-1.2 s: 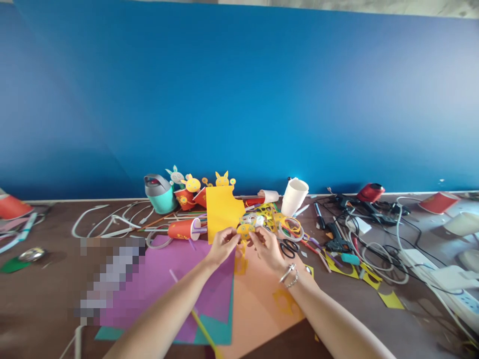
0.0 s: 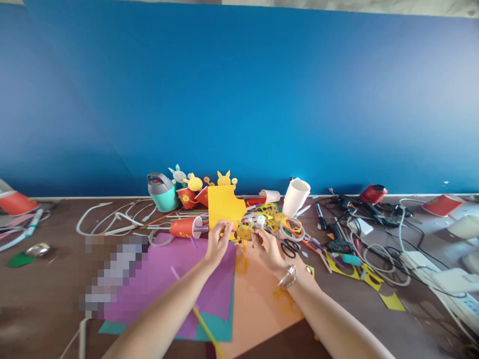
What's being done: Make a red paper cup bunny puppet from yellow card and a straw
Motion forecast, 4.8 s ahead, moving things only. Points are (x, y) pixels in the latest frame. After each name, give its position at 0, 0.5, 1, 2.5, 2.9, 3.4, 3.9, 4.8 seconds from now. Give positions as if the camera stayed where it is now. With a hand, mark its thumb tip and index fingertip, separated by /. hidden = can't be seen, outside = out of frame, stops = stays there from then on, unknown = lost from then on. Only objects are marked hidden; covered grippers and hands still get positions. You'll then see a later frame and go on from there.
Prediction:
red paper cup with purple straws: (186, 227) (186, 227) (186, 227) (186, 227) (186, 227) (186, 227) (191, 228) (246, 253)
yellow card bunny head cutout: (244, 232) (245, 232) (244, 232) (247, 249) stops
long straw with yellow strip: (196, 311) (196, 311) (196, 311) (196, 311) (196, 311) (234, 287) (230, 284) (235, 290)
left hand: (232, 224)/(233, 230) (239, 231)/(239, 231) (233, 227)/(233, 233) (246, 235)/(248, 234) (238, 217)/(241, 214) (223, 199)/(224, 196) (188, 240)/(196, 212) (254, 238)/(252, 218)
right hand: (252, 235)/(255, 244) (252, 235)/(254, 243) (253, 236)/(255, 243) (269, 246)/(257, 244) (249, 266)/(241, 266) (235, 289)/(230, 283) (242, 285)/(238, 286) (258, 225)/(256, 230)

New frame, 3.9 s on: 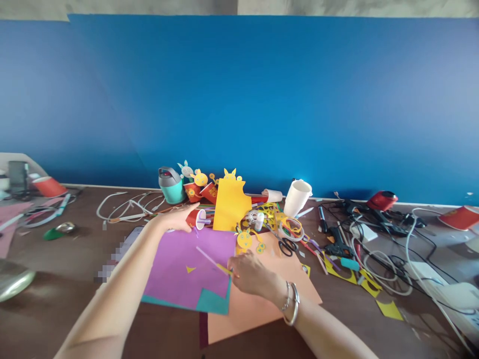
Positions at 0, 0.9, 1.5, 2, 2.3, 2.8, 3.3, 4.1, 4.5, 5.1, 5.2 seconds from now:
red paper cup with purple straws: (194, 218) (242, 244) (241, 254) (228, 244) (227, 242) (226, 243) stops
small clear tape roll: (257, 219) (257, 219) (257, 219) (257, 219) (257, 219) (257, 219) (265, 209) (246, 213) (248, 215) (252, 215) (252, 215)
left hand: (191, 229)/(200, 205) (250, 231)/(251, 213) (251, 233)/(250, 226) (238, 224)/(236, 221) (235, 219)/(231, 216) (232, 210)/(227, 205) (229, 206)/(227, 207) (240, 214)/(244, 205) (243, 217)/(247, 209) (245, 219)/(246, 219) (246, 220)/(247, 218)
right hand: (237, 274)/(233, 276) (255, 220)/(253, 225) (248, 228)/(252, 229) (279, 217)/(272, 207) (275, 226)/(263, 218) (266, 230)/(255, 216) (264, 216)/(261, 213) (248, 225)/(245, 222) (249, 224)/(247, 221) (249, 224)/(251, 224) (248, 224)/(251, 224)

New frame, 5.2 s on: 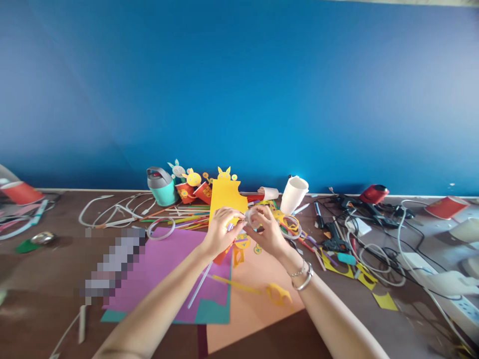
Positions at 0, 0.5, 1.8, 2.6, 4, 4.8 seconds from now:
left hand: (244, 221)/(244, 220) (242, 215)/(240, 215) (240, 214)/(243, 209) (244, 220)/(246, 212) (239, 222)/(238, 221) (244, 224)/(248, 225)
right hand: (246, 226)/(249, 226) (245, 230)/(244, 223) (245, 228)/(245, 220) (244, 230)/(246, 229) (256, 224)/(248, 226) (254, 219)/(246, 222)

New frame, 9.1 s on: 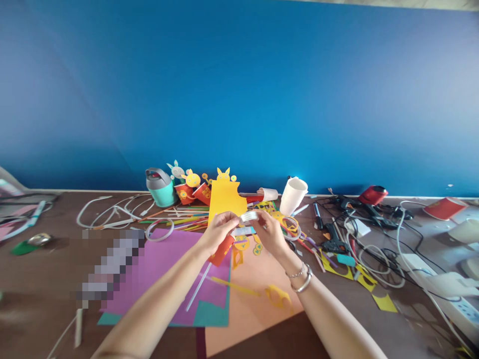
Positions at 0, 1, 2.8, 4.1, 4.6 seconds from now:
red paper cup with purple straws: (221, 249) (219, 250) (215, 252) (217, 257) (219, 264)
thin white tape ring: (290, 227) (290, 227) (290, 227) (269, 220) (253, 214)
left hand: (241, 218)/(238, 225) (235, 220)/(233, 219) (225, 222)/(231, 223) (241, 226)/(249, 220) (245, 231)/(256, 217)
right hand: (252, 220)/(249, 216) (257, 214)/(262, 225) (271, 226)/(265, 230) (267, 211)/(267, 217) (247, 226)/(243, 219)

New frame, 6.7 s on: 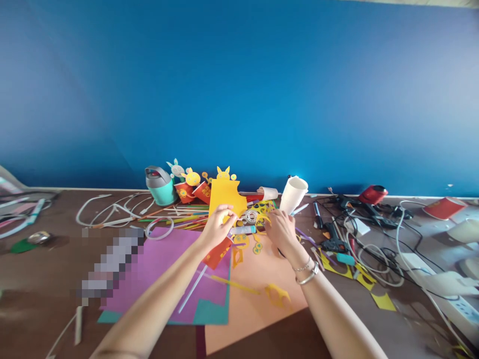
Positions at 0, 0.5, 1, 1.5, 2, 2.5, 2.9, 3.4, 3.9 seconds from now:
red paper cup with purple straws: (217, 253) (214, 254) (214, 254) (217, 261) (219, 264) (220, 263) (219, 260) (219, 257) (237, 228)
left hand: (235, 215)/(236, 219) (236, 216)/(237, 209) (223, 225)/(221, 208) (231, 235)/(237, 217) (231, 234)/(237, 218) (231, 235)/(237, 218) (232, 231)/(238, 216) (238, 221)/(242, 211) (248, 244)/(242, 207)
right hand: (268, 221)/(265, 220) (249, 222)/(248, 226) (244, 228)/(244, 232) (238, 234)/(241, 239) (239, 236)/(241, 242) (240, 239)/(242, 242) (237, 237)/(241, 234) (241, 235)/(242, 223) (248, 219)/(246, 220)

